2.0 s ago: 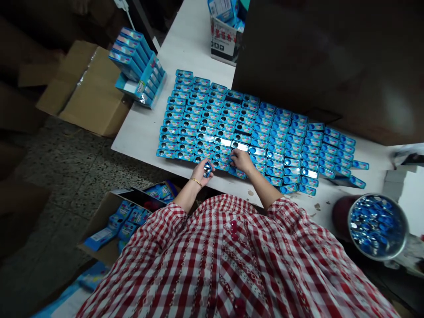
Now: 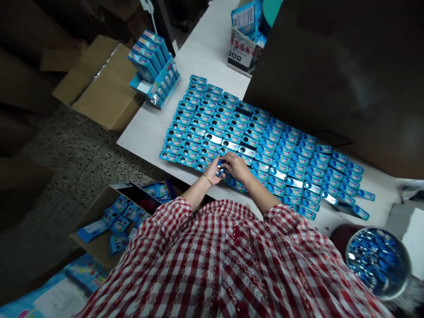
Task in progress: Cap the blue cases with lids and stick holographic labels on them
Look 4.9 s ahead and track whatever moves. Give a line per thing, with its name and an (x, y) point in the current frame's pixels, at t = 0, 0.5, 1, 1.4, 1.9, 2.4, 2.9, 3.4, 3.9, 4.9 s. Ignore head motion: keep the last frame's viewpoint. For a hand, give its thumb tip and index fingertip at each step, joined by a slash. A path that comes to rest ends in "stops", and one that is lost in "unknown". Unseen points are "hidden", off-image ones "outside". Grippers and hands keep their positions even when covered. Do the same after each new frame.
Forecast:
handful of round blue and silver lids: (221, 170) (222, 166) (224, 168) (229, 168) (229, 164) (220, 164) (219, 164) (217, 164) (217, 160) (229, 154)
left hand: (220, 154)/(224, 162) (223, 152)/(226, 160) (226, 150)/(229, 160) (227, 149)/(232, 161) (234, 155)/(235, 156) (224, 155)/(224, 156) (224, 153)/(223, 155) (222, 152)/(221, 154) (221, 149)/(221, 151) (236, 144)/(235, 147)
right hand: (223, 164)/(220, 161) (244, 150)/(246, 143) unknown

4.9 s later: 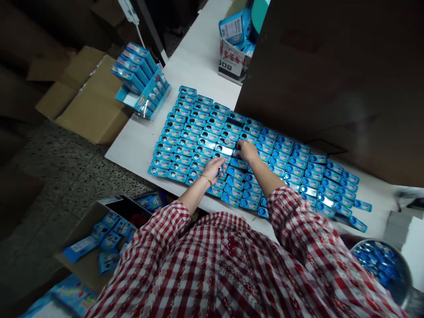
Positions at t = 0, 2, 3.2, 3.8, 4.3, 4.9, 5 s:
handful of round blue and silver lids: (220, 169) (214, 167) (217, 162) (219, 163) (216, 160) (216, 161) (214, 163)
left hand: (227, 158)/(226, 160) (219, 154)/(221, 155) (221, 150)/(222, 151) (223, 156)/(224, 153) (220, 158)/(222, 147) stops

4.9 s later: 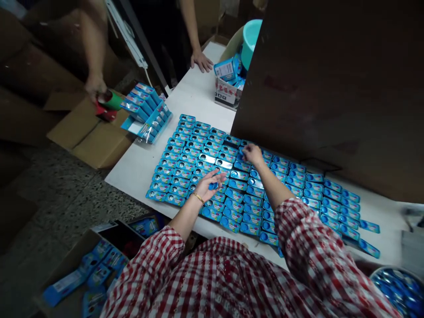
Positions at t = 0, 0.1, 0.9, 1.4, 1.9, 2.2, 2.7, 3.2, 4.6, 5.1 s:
handful of round blue and silver lids: (213, 185) (211, 186) (208, 178) (201, 183) (196, 185) (199, 186) hidden hidden hidden hidden
left hand: (218, 183)/(219, 171) (215, 183)/(216, 172) (212, 174)/(212, 162) (204, 178)/(204, 166) (200, 180)/(199, 168) (202, 179)/(201, 170) (194, 166)/(203, 164) (198, 195)/(200, 193) (287, 267)/(283, 262) (308, 258)/(319, 266)
right hand: (241, 151)/(239, 151) (247, 144)/(246, 143) (214, 173)/(209, 172) (233, 138)/(230, 136) (228, 140)/(231, 134) (226, 141)/(226, 136) (218, 159)/(215, 158) unknown

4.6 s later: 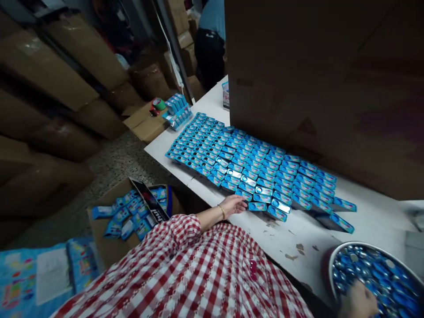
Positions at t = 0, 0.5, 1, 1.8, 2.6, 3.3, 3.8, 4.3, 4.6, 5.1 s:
handful of round blue and silver lids: hidden (288, 216) (203, 158) (191, 151) (190, 149) (192, 148) (187, 148) (188, 145) (191, 145) (193, 144)
left hand: (245, 199)/(244, 199) (259, 190)/(268, 199) unknown

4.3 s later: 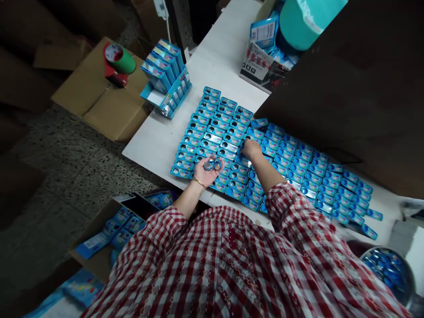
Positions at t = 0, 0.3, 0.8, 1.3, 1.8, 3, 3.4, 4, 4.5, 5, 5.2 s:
handful of round blue and silver lids: (213, 164) (216, 162) (219, 160) (215, 160) (221, 159) (222, 158) (209, 170) (219, 186) (205, 181) (210, 180) (212, 180)
left hand: (209, 158)/(214, 157) (213, 154)/(217, 154) (217, 154)/(221, 153) (213, 154)/(217, 153) (219, 153)/(223, 151) (223, 152)/(228, 147) (212, 166)/(217, 159) (222, 182)/(227, 177) (209, 176)/(210, 174) (215, 175)/(220, 170) (217, 174)/(222, 171)
right hand: (240, 152)/(244, 144) (232, 152)/(233, 147) (239, 149)/(237, 147) (246, 149)/(241, 143) (243, 152)/(241, 145) (246, 138)/(251, 133) (246, 136)/(249, 130) (240, 179)/(234, 174) (240, 164)/(239, 165) (235, 167)/(239, 159) (230, 167)/(231, 160)

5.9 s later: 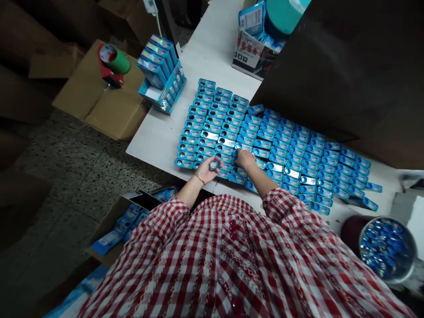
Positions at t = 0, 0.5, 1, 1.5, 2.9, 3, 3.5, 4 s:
handful of round blue and silver lids: (213, 165) (218, 168) (214, 167) (213, 170) (194, 171) (194, 169) (200, 165) (199, 163)
left hand: (214, 157)/(217, 159) (218, 153)/(223, 163) (214, 162)/(217, 159) (215, 163)/(213, 163) (197, 166)/(197, 164) (196, 166)/(196, 162) (205, 163)/(202, 162) (199, 162)/(199, 158)
right hand: (235, 162)/(237, 154) (218, 171)/(216, 168) (236, 169)/(237, 162) (213, 171)/(214, 166) (220, 161)/(220, 159) (218, 163)/(220, 158) (207, 163)/(208, 161) (219, 154)/(220, 146)

